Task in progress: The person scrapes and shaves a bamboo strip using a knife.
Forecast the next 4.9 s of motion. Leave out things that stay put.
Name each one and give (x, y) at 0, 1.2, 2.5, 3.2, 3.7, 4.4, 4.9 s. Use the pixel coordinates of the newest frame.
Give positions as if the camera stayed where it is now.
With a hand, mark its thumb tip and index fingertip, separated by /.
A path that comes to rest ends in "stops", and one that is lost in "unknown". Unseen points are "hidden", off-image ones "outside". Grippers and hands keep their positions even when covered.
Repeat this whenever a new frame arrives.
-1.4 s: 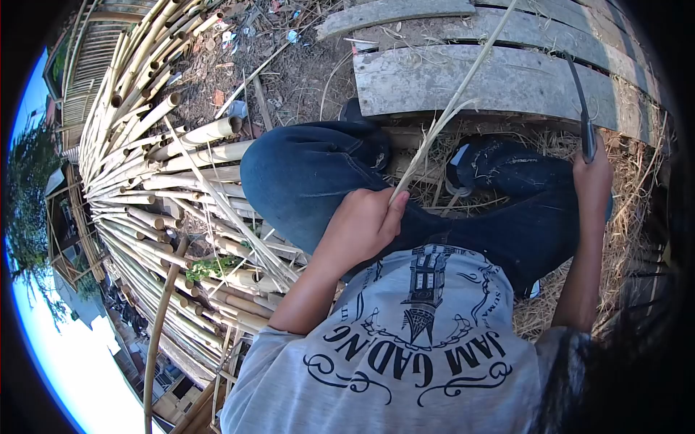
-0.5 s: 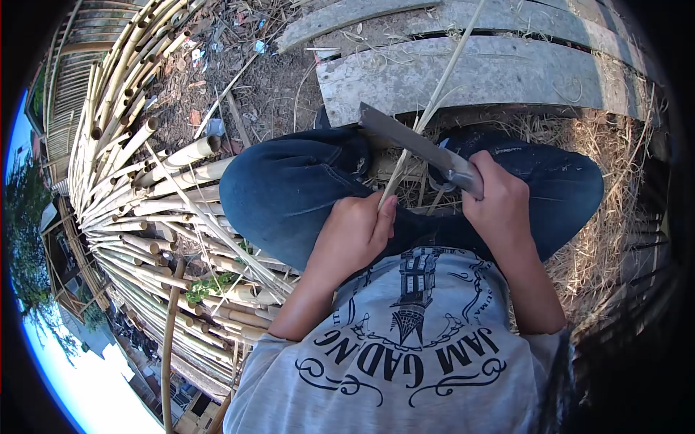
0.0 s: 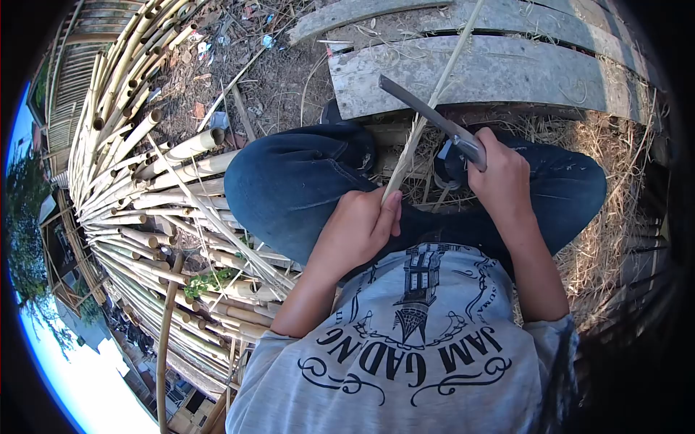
metal knife with silver handle: (448, 128) (535, 91) (448, 135) (457, 120) (444, 134) (470, 100) (457, 109)
long thin bamboo strip: (433, 100) (434, 88) (434, 84) stops
left hand: (399, 191)/(393, 217) (393, 195)/(386, 215) (395, 188)/(389, 197) (397, 188)/(395, 195) (396, 187)/(396, 197) (390, 191)/(391, 205) (389, 203)/(387, 214)
right hand: (472, 162)/(477, 143) (541, 122)/(549, 109) (466, 150)/(473, 153) (479, 146)/(485, 148) (461, 159)/(468, 154) (489, 118)/(495, 119) (483, 128)/(492, 122)

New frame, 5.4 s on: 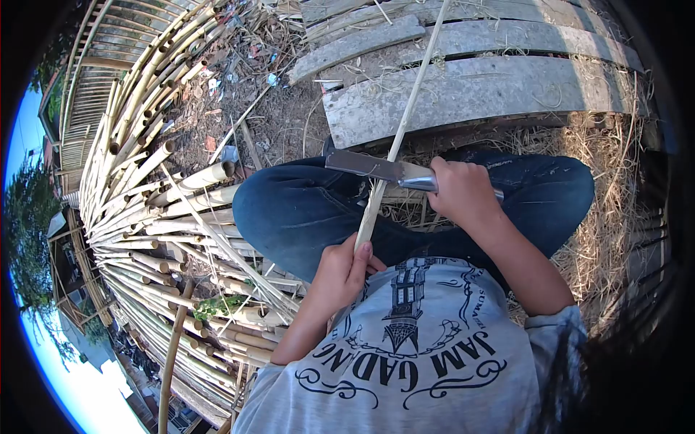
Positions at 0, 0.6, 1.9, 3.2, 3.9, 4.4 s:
metal knife with silver handle: (402, 174) (419, 128) (381, 151) (367, 149) (380, 145) (395, 133)
long thin bamboo strip: (407, 114) (396, 109) (366, 89) (373, 93) (372, 94) (370, 86)
left hand: (367, 241)/(373, 254) (344, 262)/(349, 263) (290, 267)/(287, 259) (323, 235)/(308, 249) stops
right hand: (437, 183)/(445, 173) (444, 157)/(454, 147) (386, 178)/(405, 178) (369, 171)/(403, 161) (381, 167)/(417, 141) (392, 156)/(429, 128)

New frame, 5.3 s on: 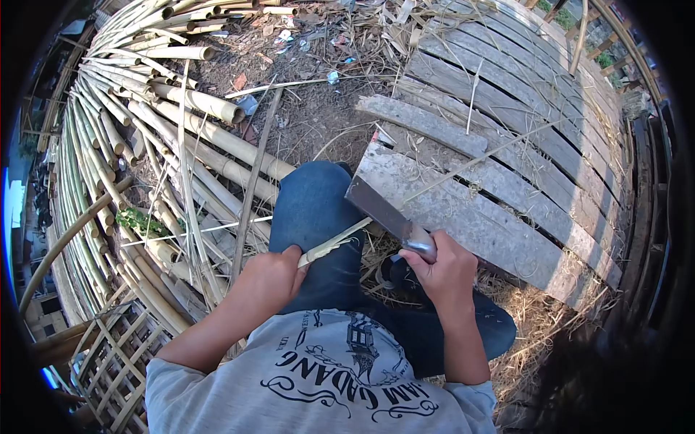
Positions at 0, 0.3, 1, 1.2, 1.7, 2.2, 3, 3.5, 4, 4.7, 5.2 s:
metal knife with silver handle: (404, 230) (401, 217) (507, 214) (409, 228) (419, 220) (404, 220) (502, 198) (414, 221) (527, 185) (470, 177) (508, 152)
long thin bamboo strip: (426, 189) (424, 191) (423, 186) (428, 191) (422, 185) (420, 190) (417, 190) (423, 188) (422, 189) (432, 171) (449, 162)
right hand: (399, 250)/(435, 246) (391, 237)/(421, 236) (498, 227)/(502, 244) (401, 250)/(427, 252) (415, 234)/(444, 239) (398, 236)/(425, 244) (498, 204)/(500, 230) (409, 233)/(430, 244) (524, 194)/(523, 220) (464, 188)/(481, 206) (512, 156)/(525, 180)

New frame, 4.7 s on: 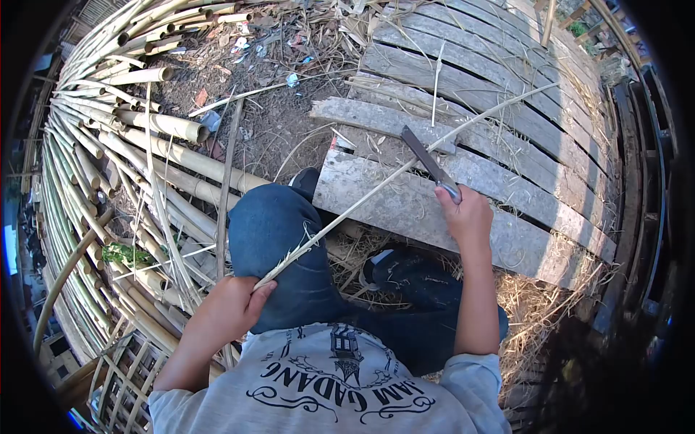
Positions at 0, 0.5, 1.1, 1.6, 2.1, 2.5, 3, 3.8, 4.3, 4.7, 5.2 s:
metal knife with silver handle: (439, 175) (480, 141) (474, 153) (491, 135) (565, 146) (533, 211) (529, 219) stops
long thin bamboo strip: (391, 178) (408, 167) (408, 164) (413, 165) (427, 169) (429, 157) (433, 189) (413, 228) (428, 218) (428, 211) (421, 218)
left hand: (272, 289)/(255, 300) (275, 287)/(256, 302) (261, 286)/(243, 303) (255, 288)/(237, 303) (252, 289)/(236, 300) (252, 290)/(235, 306) (281, 296)/(258, 315) (289, 295)/(264, 314) (287, 291)/(266, 312) (285, 290)/(266, 308) (286, 292)/(266, 314)
right hand: (432, 189)/(454, 204) (484, 145)/(502, 167) (470, 164)/(492, 174) (491, 147)/(511, 161) (558, 150)/(559, 172) (527, 219)/(537, 230) (579, 306)/(587, 295) outside outside outside outside

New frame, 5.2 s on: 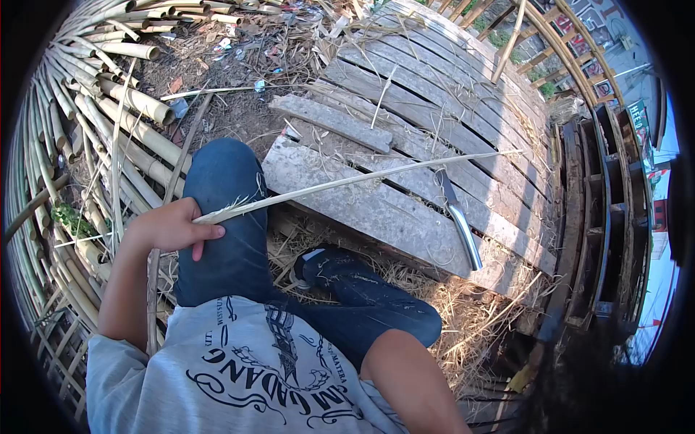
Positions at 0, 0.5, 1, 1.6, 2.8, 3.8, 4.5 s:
metal knife with silver handle: (457, 214) (457, 214) (457, 214) (456, 202) (390, 202) (387, 198) (385, 199)
long thin bamboo strip: (347, 180) (350, 180) (348, 182) (369, 180) (341, 174) stops
left hand: (218, 233)/(195, 254) (216, 233)/(196, 254) (220, 234)/(197, 255) (224, 233)/(209, 249) (218, 233)/(189, 244) (224, 232)/(193, 252) (221, 231)/(191, 252)
right hand: (435, 433)/(437, 414) (444, 416)/(444, 398) (447, 392)/(443, 378) (457, 215)/(470, 205) (378, 222)/(380, 225) (364, 233)/(369, 227) (354, 242)/(363, 233)

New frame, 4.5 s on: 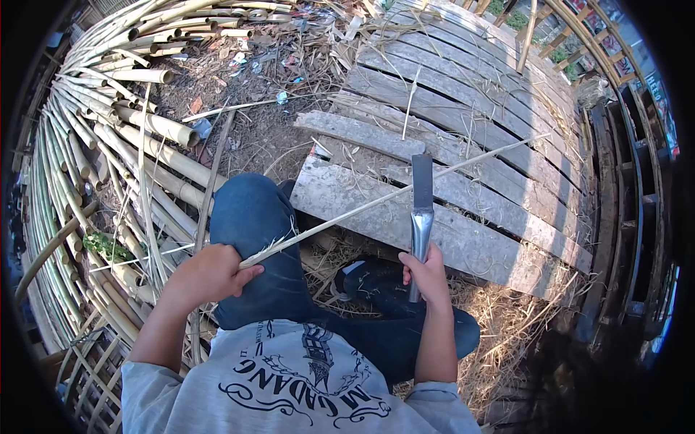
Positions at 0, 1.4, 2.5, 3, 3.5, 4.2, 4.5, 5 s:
metal knife with silver handle: (422, 217) (380, 230) (374, 234) (373, 232) (369, 232) (355, 237) (365, 235) (360, 237)
long thin bamboo strip: (380, 200) (328, 208) (336, 206) (341, 203) (341, 205) (334, 206) (337, 210) (334, 213)
right hand: (393, 262)/(402, 252) (368, 270)/(377, 260) (360, 279)/(369, 269) (358, 277)/(365, 268) (358, 276)/(367, 267) (339, 281)/(348, 275) (356, 272)/(363, 270) (347, 275)/(353, 273)

